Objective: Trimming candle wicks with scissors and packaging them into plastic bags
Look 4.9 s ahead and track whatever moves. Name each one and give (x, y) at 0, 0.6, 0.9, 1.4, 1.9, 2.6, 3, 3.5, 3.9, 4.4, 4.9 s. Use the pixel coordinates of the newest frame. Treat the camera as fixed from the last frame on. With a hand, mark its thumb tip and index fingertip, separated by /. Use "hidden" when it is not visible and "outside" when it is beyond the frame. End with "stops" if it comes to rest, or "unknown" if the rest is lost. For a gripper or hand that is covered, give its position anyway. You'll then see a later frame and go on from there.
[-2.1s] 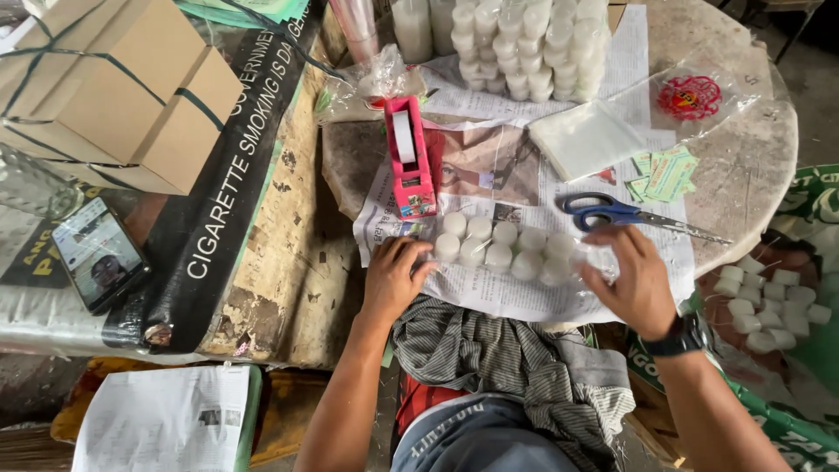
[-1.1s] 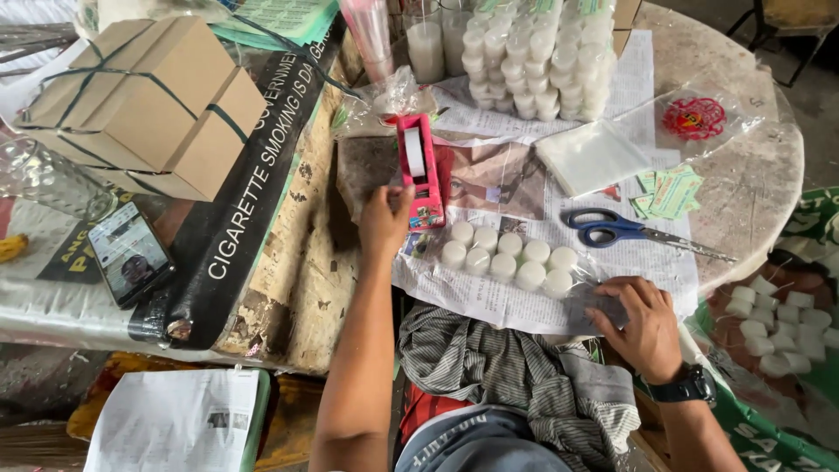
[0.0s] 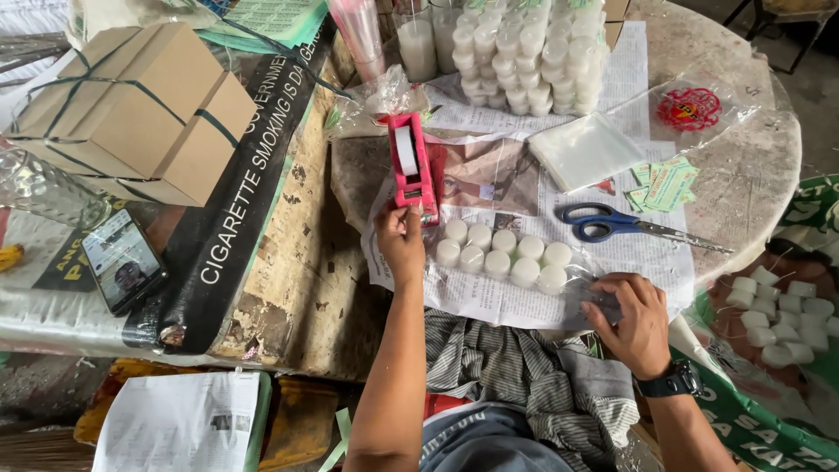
clear plastic bag of ten white candles: (503, 254) (508, 257) (511, 255) (511, 254) (509, 254) (514, 256) (515, 254) (517, 249) (508, 248) (518, 239) (522, 228)
left hand: (418, 209)/(413, 212) (488, 277)/(499, 276) (497, 273)/(508, 272) (506, 274)/(502, 260) (507, 271)/(502, 258) (508, 257)/(501, 249) (512, 252)/(504, 251) (503, 266)/(493, 224) (461, 266)/(447, 249) (479, 238)/(485, 223) (492, 228)/(492, 204)
right hand: (585, 306)/(599, 294) (588, 307)/(599, 293) (586, 306)/(599, 293) (588, 306)/(598, 292) (590, 305)/(599, 292) (593, 298)/(597, 296) (594, 298)/(599, 296) (595, 299)/(598, 296) (610, 299)/(612, 286) (572, 306)/(576, 267) (544, 311)/(550, 270)

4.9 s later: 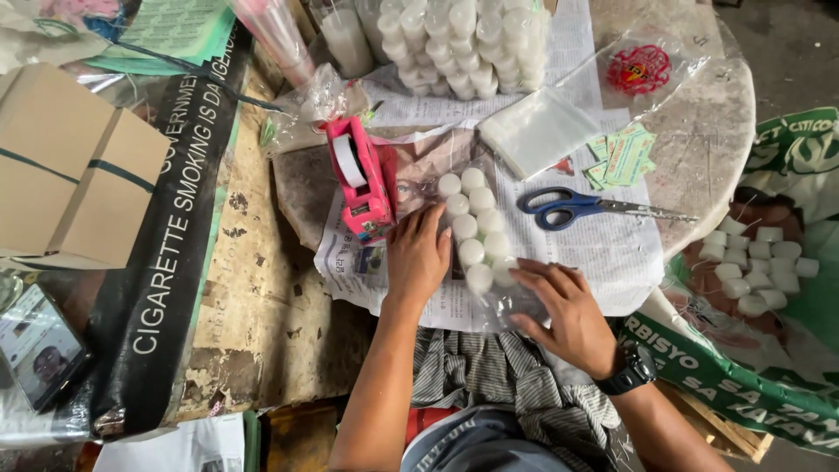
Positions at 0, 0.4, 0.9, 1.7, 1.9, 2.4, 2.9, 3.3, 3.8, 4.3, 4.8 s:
left hand: (447, 231)/(443, 206) (444, 315)/(424, 337) (462, 315)/(462, 306) (478, 317)/(489, 298) (474, 317)/(484, 293) (473, 314)/(484, 288) (453, 307)/(461, 287) (469, 303)/(464, 288) (474, 307)/(461, 297) (478, 291)/(480, 281) (483, 301)/(480, 289)
right hand: (512, 314)/(511, 270) (579, 320)/(573, 309) (515, 327)/(530, 295) (526, 297)/(508, 293) (524, 298)/(503, 291) (517, 295)/(494, 285) (494, 338)/(497, 298) (502, 302)/(495, 299) (494, 299)/(486, 292) (498, 304)/(493, 296) (500, 295)/(503, 288)

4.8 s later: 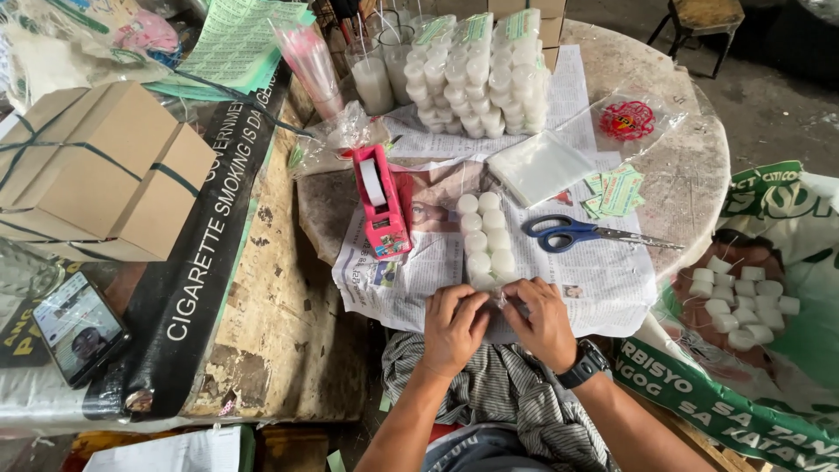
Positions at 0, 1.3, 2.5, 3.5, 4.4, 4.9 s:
left hand: (489, 307)/(487, 296) (490, 297)/(479, 302) (493, 290)/(485, 292) (492, 289)/(487, 288) (493, 304)/(485, 302) (492, 299)/(481, 298)
right hand: (503, 305)/(506, 299) (502, 295)/(499, 292) (501, 284)/(502, 279) (503, 285)/(498, 266) (503, 302)/(504, 298) (497, 303)/(503, 299)

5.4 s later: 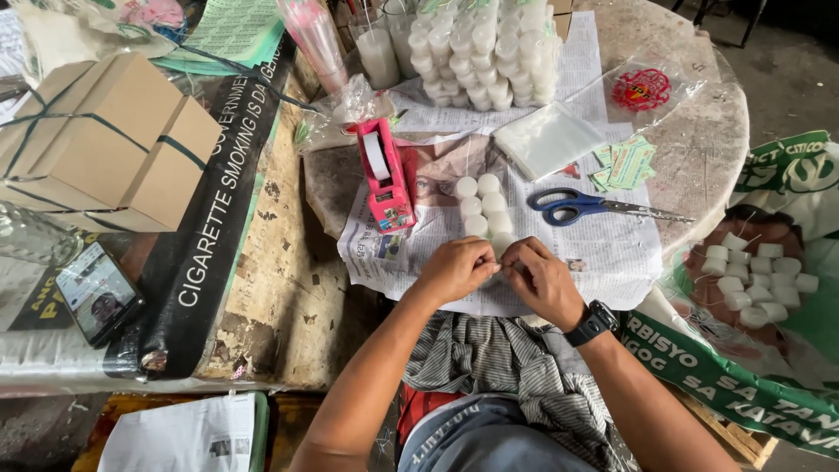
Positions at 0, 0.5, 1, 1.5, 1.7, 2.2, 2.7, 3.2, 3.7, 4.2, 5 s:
left hand: (494, 266)/(485, 268) (494, 265)/(486, 265) (494, 265)/(483, 261) (491, 260)/(483, 259) (474, 249)/(478, 246) (412, 229)/(413, 242) (377, 177)/(374, 186) (369, 198)/(376, 202) (396, 211)/(390, 214) (427, 254)/(426, 257) (489, 267)/(498, 262)

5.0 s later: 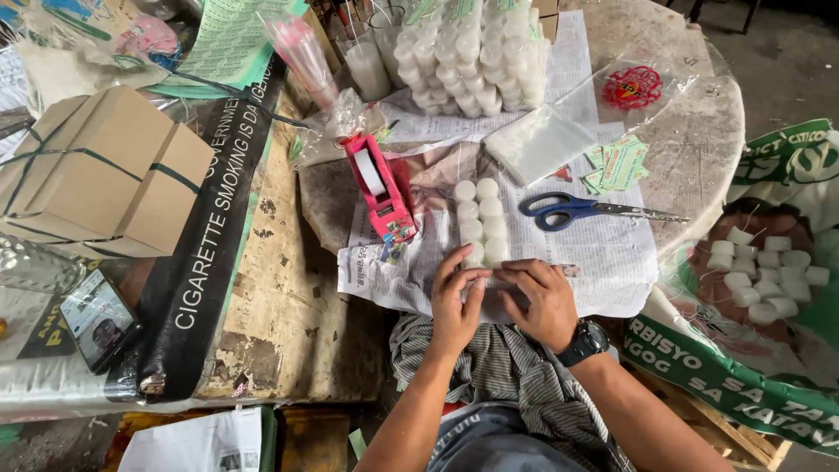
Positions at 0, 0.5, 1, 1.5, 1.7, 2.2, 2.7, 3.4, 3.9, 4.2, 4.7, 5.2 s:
clear plastic bag of ten white candles: (482, 227) (482, 228) (482, 228) (482, 226) (482, 228) (482, 229) (482, 231) (480, 229) (485, 214) (489, 212) (503, 224) (488, 219)
left hand: (481, 277)/(489, 271) (490, 279)/(483, 267) (493, 276)/(479, 268) (488, 264)/(475, 265) (486, 263)/(473, 264) (487, 265)/(475, 244) (500, 297)/(475, 256) (475, 286)/(463, 279) (488, 267)/(477, 251) (491, 267)/(488, 253) (468, 259)/(467, 250) (378, 193)/(372, 211)
right hand: (500, 290)/(500, 277) (496, 285)/(500, 278) (495, 282)/(502, 278) (494, 279)/(501, 277) (497, 282)/(497, 270) (500, 284)/(494, 280) (498, 292)/(491, 263) (490, 285)/(484, 254) (498, 272)/(496, 241) (503, 284)/(500, 254) (488, 280)/(483, 252) (474, 271)/(468, 245)

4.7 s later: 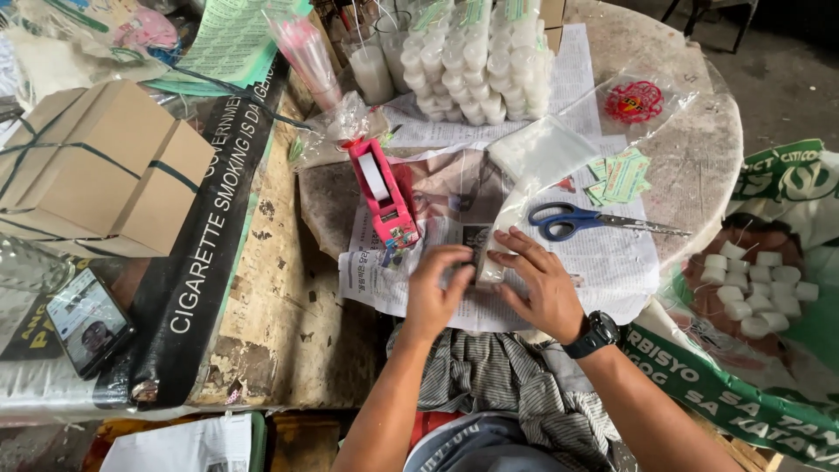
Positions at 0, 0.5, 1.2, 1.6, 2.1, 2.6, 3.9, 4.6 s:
clear plastic bag of ten white candles: (509, 229) (494, 224) (494, 225) (491, 227) (487, 219) stops
left hand: (472, 264)/(472, 255) (380, 195)/(373, 213) (385, 211)/(391, 210) (400, 226)/(396, 227) (440, 273)/(453, 278) (456, 259)/(477, 261) (474, 246)/(473, 246) (474, 248)/(474, 244)
right hand: (493, 285)/(488, 257) (478, 276)/(473, 250) (479, 279)/(475, 254) (477, 278)/(473, 253) (471, 274)/(464, 246) (465, 292)/(467, 246) (469, 269)/(469, 251) (473, 273)/(487, 256)

